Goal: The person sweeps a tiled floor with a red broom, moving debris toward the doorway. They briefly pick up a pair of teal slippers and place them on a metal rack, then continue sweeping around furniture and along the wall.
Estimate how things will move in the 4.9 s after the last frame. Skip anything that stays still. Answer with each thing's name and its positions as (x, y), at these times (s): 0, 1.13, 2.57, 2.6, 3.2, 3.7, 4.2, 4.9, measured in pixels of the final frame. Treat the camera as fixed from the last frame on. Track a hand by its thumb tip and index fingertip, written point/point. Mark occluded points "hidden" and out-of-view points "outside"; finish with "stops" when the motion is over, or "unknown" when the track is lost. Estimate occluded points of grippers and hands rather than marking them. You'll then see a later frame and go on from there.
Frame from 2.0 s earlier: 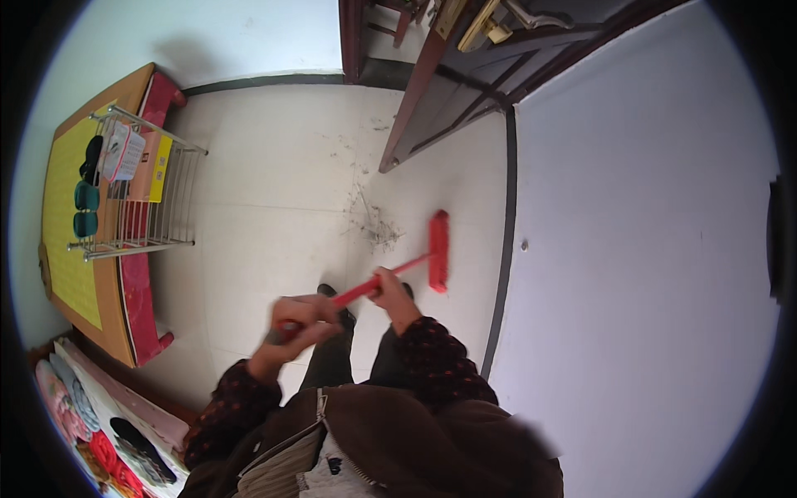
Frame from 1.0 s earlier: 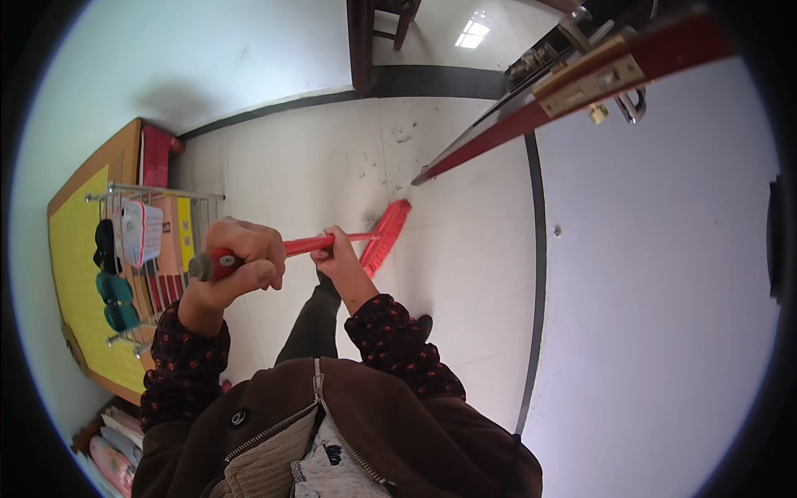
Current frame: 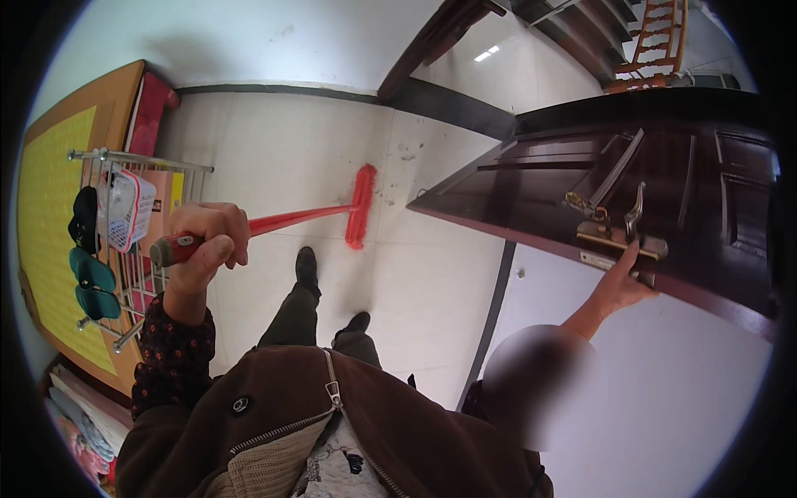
red broom: (305, 215) (482, 221) (399, 244) (400, 244) (425, 228) (431, 259) (440, 248) (505, 214)
dark wooden door: (604, 193) (610, 203) (586, 228) stops
left hand: (229, 241)/(212, 258) (396, 144)/(377, 195) (343, 257)/(333, 280) (346, 276)/(332, 295) (281, 235)/(295, 272) (342, 215)/(332, 247) (465, 257)/(451, 256) (549, 266)/(524, 259)
right hand: (637, 239)/(656, 269) (630, 253)/(644, 269) (365, 231)/(365, 236) (359, 229)/(360, 235) (376, 209)/(378, 214) (387, 250)/(387, 257) (408, 237)/(408, 245) (455, 203)/(455, 210)

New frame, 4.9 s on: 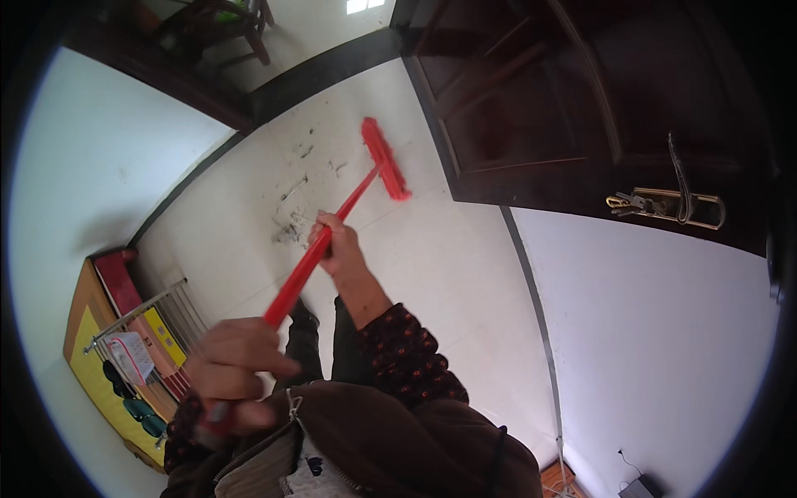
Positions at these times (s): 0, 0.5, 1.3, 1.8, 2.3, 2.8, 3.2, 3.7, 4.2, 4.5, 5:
red broom: (340, 215) (366, 194) (328, 83) (320, 142) (339, 54) outside outside (315, 23) (351, 65) (345, 44) (360, 36)
left hand: (268, 415)/(253, 387) (305, 304)/(286, 315) (149, 94)/(169, 125) (262, 77)/(243, 94) outside/(254, 21) outside (305, 6)/(299, 19) (254, 81)/(262, 79) (288, 264)/(287, 266) (305, 205)/(302, 202) (325, 254)/(325, 257)
right hand: (319, 213)/(324, 223) (336, 192)/(341, 203) (298, 109)/(297, 118) (319, 161)/(320, 170) (343, 78)/(345, 86) (321, 20)/(326, 23) (320, 15)/(322, 17) (305, 54)/(307, 56) (323, 118)/(329, 116) (333, 75)/(336, 75) (348, 58)/(352, 58)

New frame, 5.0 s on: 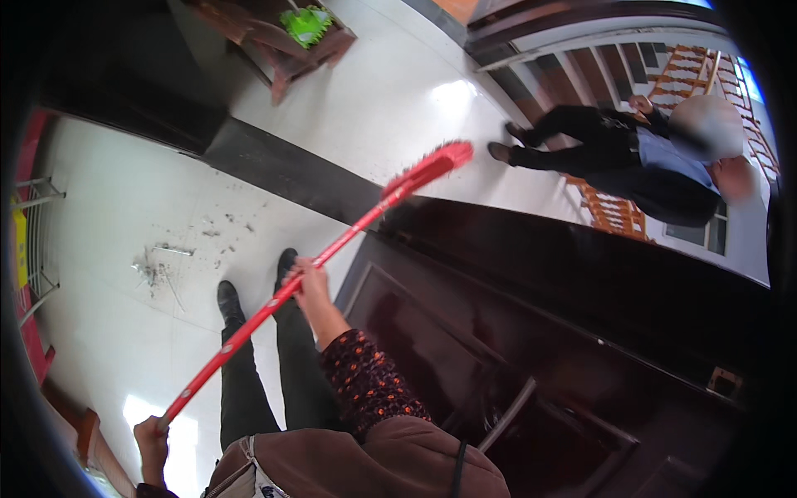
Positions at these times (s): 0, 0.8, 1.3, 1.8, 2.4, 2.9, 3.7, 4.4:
red broom: (330, 251) (322, 286) (284, 279) (311, 284) (515, 145) (717, 216) (733, 235) (747, 378)
left hand: (161, 427)/(161, 433) (133, 383)/(128, 386) (103, 374)/(101, 384) (76, 375)/(71, 377) (221, 313)/(211, 285) (429, 86)/(428, 75) (578, 112)/(571, 113) (555, 116)/(546, 113)
right hand: (299, 258)/(301, 263) (311, 268)/(303, 273) (311, 240)/(304, 232) (295, 268)/(288, 270) (528, 162)/(517, 139) (691, 157)/(687, 150) (716, 213)/(707, 222) (760, 241)/(708, 216)

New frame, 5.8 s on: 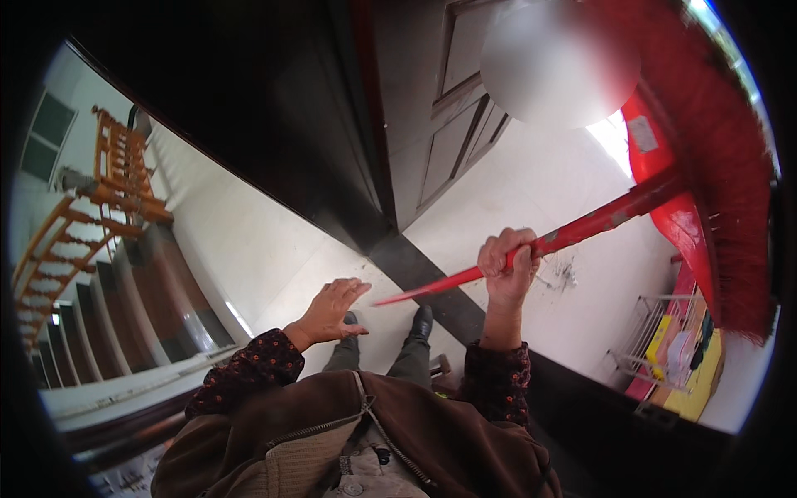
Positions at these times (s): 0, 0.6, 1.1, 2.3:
red broom: (573, 233) (328, 280) (346, 271) (375, 278)
left hand: (365, 330)/(368, 288) (237, 387)/(235, 385) (262, 369)/(253, 372) (275, 353)/(263, 353)
right hand: (529, 247)/(507, 248) (314, 272)/(309, 281) (338, 259)/(337, 267) (369, 269)/(362, 276)

